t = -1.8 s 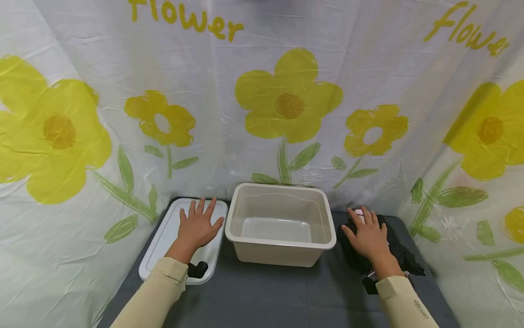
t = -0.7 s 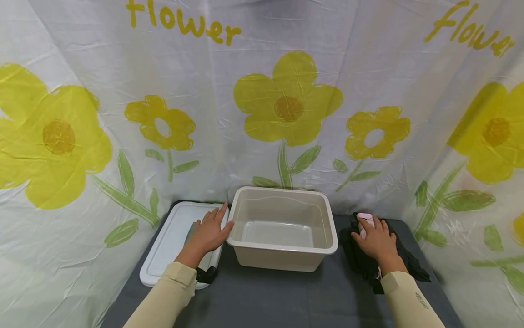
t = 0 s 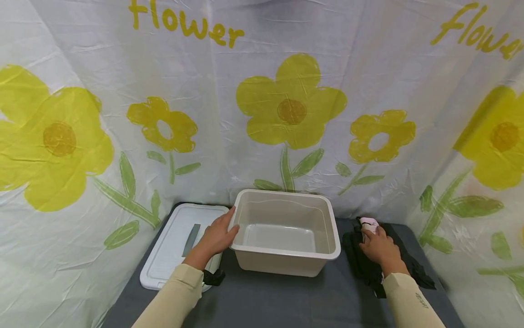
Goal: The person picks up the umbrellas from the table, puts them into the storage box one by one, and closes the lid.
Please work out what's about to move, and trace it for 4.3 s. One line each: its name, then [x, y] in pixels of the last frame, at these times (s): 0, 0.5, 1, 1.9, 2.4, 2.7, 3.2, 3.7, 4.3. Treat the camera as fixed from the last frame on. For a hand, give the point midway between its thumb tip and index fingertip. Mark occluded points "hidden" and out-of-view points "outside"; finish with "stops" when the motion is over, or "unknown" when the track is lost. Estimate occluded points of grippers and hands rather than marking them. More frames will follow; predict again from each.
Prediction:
pink folded umbrella: [370, 228] [370, 228] [369, 229] [370, 227] [356, 224] [345, 220] [320, 215] [300, 218] [284, 223]
right hand: [357, 236] [357, 236] [360, 236] [361, 228] [350, 219] [340, 213] [317, 210] [294, 213] [278, 216]

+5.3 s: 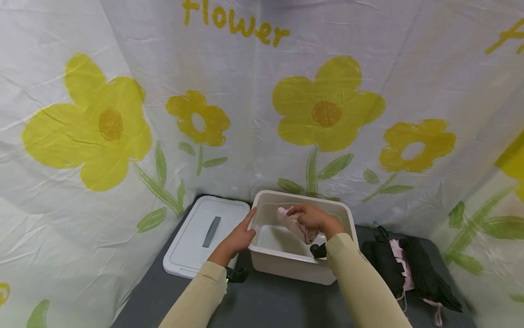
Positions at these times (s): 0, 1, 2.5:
pink folded umbrella: [296, 225] [284, 233] [281, 242]
right hand: [290, 217] [278, 225] [284, 219]

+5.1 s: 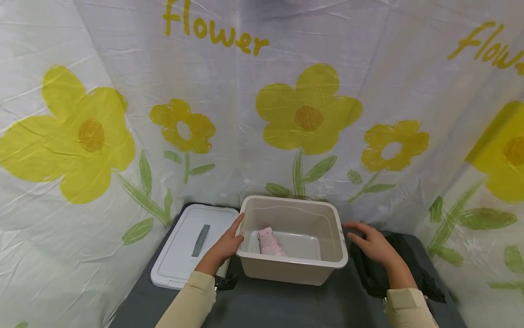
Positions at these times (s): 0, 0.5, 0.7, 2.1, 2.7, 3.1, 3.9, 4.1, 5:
slim black umbrella with loop: [373, 244] [373, 244] [373, 244] [373, 244] [372, 246] [371, 246] [373, 244] [373, 236] [365, 222]
right hand: [340, 228] [348, 233] [350, 236] [359, 256] [357, 256] [358, 256] [361, 244] [361, 239] [355, 220]

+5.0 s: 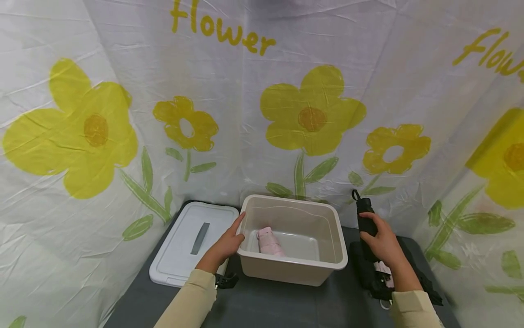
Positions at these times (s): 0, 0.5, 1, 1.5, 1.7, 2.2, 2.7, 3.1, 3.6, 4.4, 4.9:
slim black umbrella with loop: [368, 224] [355, 218] [339, 218] [327, 217] [321, 218] [310, 221] [303, 226] [300, 228] [302, 233] [298, 237] [294, 240]
right hand: [355, 222] [342, 216] [328, 214] [315, 214] [309, 215] [298, 219] [291, 224] [287, 226] [287, 229] stops

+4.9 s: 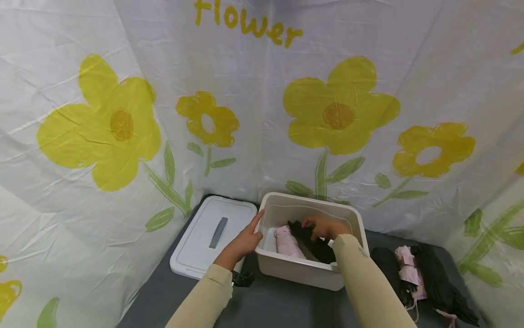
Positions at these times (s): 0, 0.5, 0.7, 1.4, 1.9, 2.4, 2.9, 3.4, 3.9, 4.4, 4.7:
right hand: [303, 233] [301, 229] [305, 229] [310, 230] [324, 229] [343, 228] [364, 230] [382, 235] [396, 243] [408, 253] [414, 259]

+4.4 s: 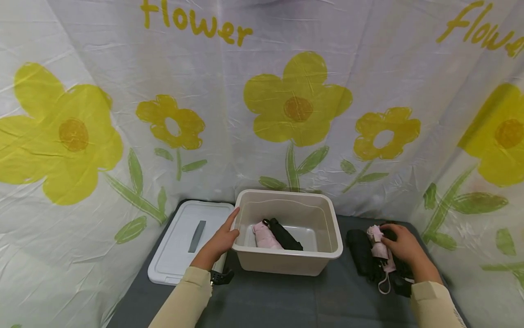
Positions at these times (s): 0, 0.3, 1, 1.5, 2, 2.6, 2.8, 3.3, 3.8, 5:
bulky black folded umbrella: [400, 254] [400, 254] [400, 254] [400, 254] [404, 251] [407, 246] [403, 241] [388, 231] [367, 220] [320, 211]
right hand: [375, 233] [381, 237] [385, 244] [383, 245] [387, 244] [387, 239] [383, 236] [369, 226] [352, 219] [312, 210]

